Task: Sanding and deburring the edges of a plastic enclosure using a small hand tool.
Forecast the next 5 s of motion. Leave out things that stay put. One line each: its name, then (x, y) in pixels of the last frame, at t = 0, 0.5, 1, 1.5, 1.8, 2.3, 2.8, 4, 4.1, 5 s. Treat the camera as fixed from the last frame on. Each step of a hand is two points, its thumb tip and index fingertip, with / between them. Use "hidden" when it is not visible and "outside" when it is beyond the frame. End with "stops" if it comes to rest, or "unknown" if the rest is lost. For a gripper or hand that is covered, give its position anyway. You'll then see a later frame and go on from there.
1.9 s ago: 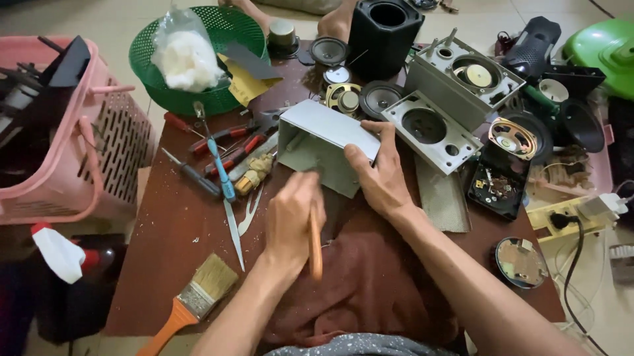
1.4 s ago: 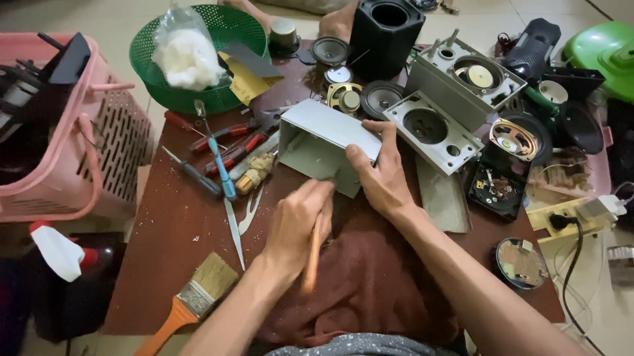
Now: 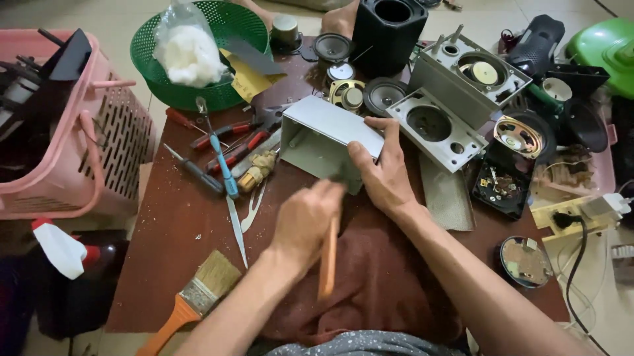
wooden-handled knife: (330, 243) (323, 225) (312, 213) (323, 230) (326, 235) (309, 214) (326, 231) (314, 211) (323, 214) (338, 232)
left hand: (335, 205)/(340, 197) (326, 200)/(329, 187) (314, 186)/(317, 179) (329, 200)/(335, 193) (336, 203)/(339, 198) (309, 186)/(309, 171) (330, 198)/(336, 188) (314, 195)/(313, 175) (326, 192)/(325, 178) (336, 197)/(338, 190)
right hand: (350, 144)/(368, 122) (349, 144)/(368, 121) (348, 144)/(368, 120) (349, 144)/(367, 119) (353, 143)/(368, 118) (361, 145)/(370, 119) stops

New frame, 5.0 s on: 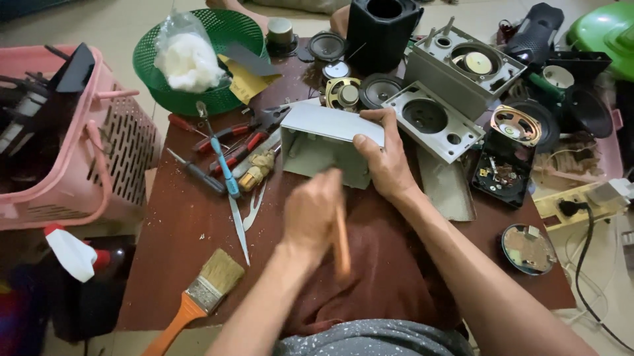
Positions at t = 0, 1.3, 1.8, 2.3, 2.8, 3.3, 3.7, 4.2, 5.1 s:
wooden-handled knife: (339, 227) (339, 222) (329, 215) (310, 199) (327, 215) (334, 220) (317, 209) (319, 210) (324, 211)
left hand: (335, 194)/(337, 187) (340, 193)/(342, 183) (328, 194)/(332, 184) (312, 179)/(315, 172) (327, 188)/(328, 172) (336, 193)/(339, 181) (316, 183)/(317, 172) (320, 187)/(320, 173) (326, 191)/(324, 183)

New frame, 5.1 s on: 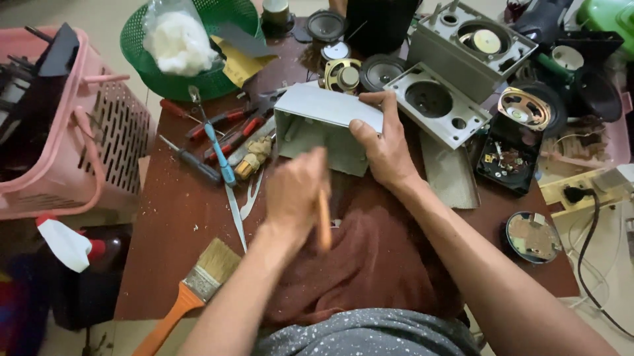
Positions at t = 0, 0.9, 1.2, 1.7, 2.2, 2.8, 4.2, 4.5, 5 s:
wooden-handled knife: (323, 201) (281, 193) (314, 200) (316, 186) (331, 201) (319, 189) (309, 184) (310, 185) (312, 189)
left hand: (325, 180)/(322, 172) (286, 158)/(291, 151) (316, 177)/(321, 163) (315, 171)/(313, 152) (330, 182)/(330, 170) (317, 171)/(318, 157) (310, 170)/(310, 157) (309, 168)/(312, 150) (316, 174)/(313, 164)

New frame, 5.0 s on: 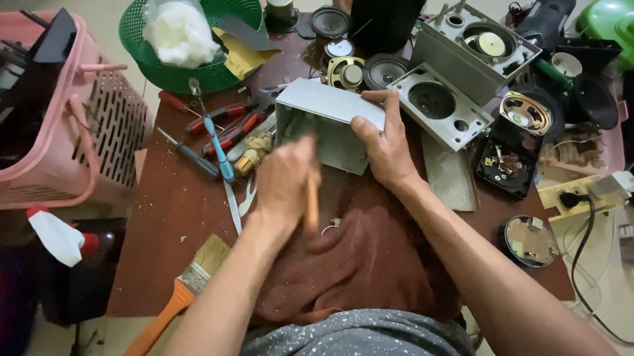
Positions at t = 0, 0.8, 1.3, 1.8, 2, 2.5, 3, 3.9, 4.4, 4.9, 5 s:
grey plastic speaker enclosure: (327, 125) (325, 125) (323, 127) (318, 128) (315, 116) (293, 81) (266, 71) (203, 79) (188, 68) (193, 71) (198, 73)
wooden-handled knife: (312, 188) (325, 201) (293, 236) (316, 225) (309, 222) stops
blue toothbrush: (213, 136) (213, 136) (213, 136) (213, 136) (213, 136) (213, 136) (208, 133) (242, 143) (213, 145) (180, 150) (176, 133)
left hand: (316, 173)/(313, 162) (335, 175)/(330, 174) (302, 176)/(300, 159) (289, 203)/(308, 183) (277, 198)/(295, 177) (275, 154)/(280, 155) (220, 158)/(204, 150) (225, 149)/(241, 157) (195, 167)/(211, 168) (163, 166)/(175, 168) (160, 153)/(174, 147)
right hand: (353, 120)/(365, 95) (352, 121)/(364, 95) (344, 126)/(362, 95) (339, 136)/(359, 110) (334, 126)/(351, 121) (301, 101)/(348, 92) (267, 93)/(321, 66) (206, 107)/(256, 52) (179, 102)/(246, 53) (192, 95)/(255, 55) (197, 96)/(257, 59)

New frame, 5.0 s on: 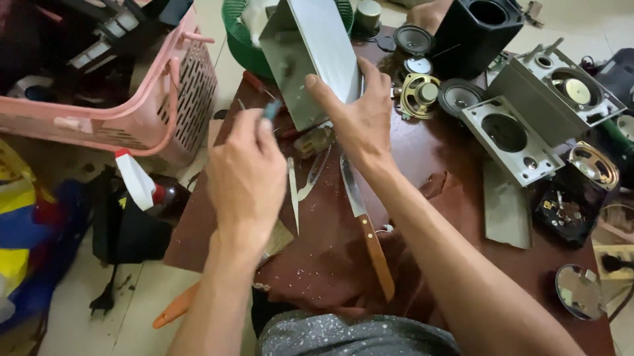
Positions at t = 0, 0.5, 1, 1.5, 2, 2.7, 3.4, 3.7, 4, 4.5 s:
grey plastic speaker enclosure: (310, 59) (318, 68) (310, 68) (305, 69) (313, 73) (312, 74) (311, 69) (313, 68) (314, 64) (321, 62)
blue toothbrush: (270, 110) (265, 133) (308, 136) (274, 112) (311, 141) (309, 137) (246, 110) (293, 130) (302, 143) (301, 145)
left hand: (262, 124)/(270, 121) (258, 149)/(263, 127) (292, 152)/(299, 129) (274, 136)/(270, 108) (301, 154)/(305, 144) (298, 152)/(308, 133) (249, 142)/(241, 108) (280, 149)/(288, 126) (282, 160)/(292, 144) (279, 167)/(294, 149)
right hand: (312, 80)/(360, 59) (318, 80)/(369, 49) (305, 88)/(360, 48) (297, 91)/(356, 52) (309, 86)/(360, 56) (308, 90)/(361, 57) (310, 83)/(363, 53) (312, 83)/(361, 51) (315, 88)/(360, 51) (318, 83)/(373, 47)

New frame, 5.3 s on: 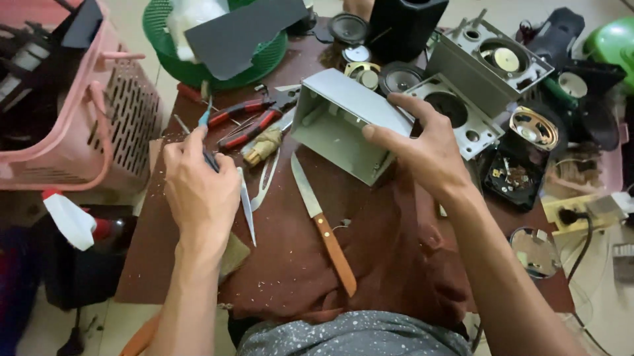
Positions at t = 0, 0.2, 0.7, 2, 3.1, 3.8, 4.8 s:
grey plastic speaker enclosure: (351, 125) (360, 134) (377, 128) (363, 133) (356, 124) stops
wooden-handled knife: (319, 220) (319, 220) (319, 220) (347, 162) (356, 170) (354, 164) (345, 150)
blue toothbrush: (205, 119) (213, 122) (234, 131) stops
left hand: (217, 157)/(205, 129) (230, 157)/(220, 134) (312, 182)/(321, 172) (337, 178)/(335, 176) (343, 195)/(338, 177) (343, 188)/(342, 183) (328, 174)/(326, 165)
right hand: (366, 131)/(391, 94) (378, 132)/(405, 96) (418, 113)/(428, 95) (400, 135)/(415, 113) (373, 139)/(397, 115) stops

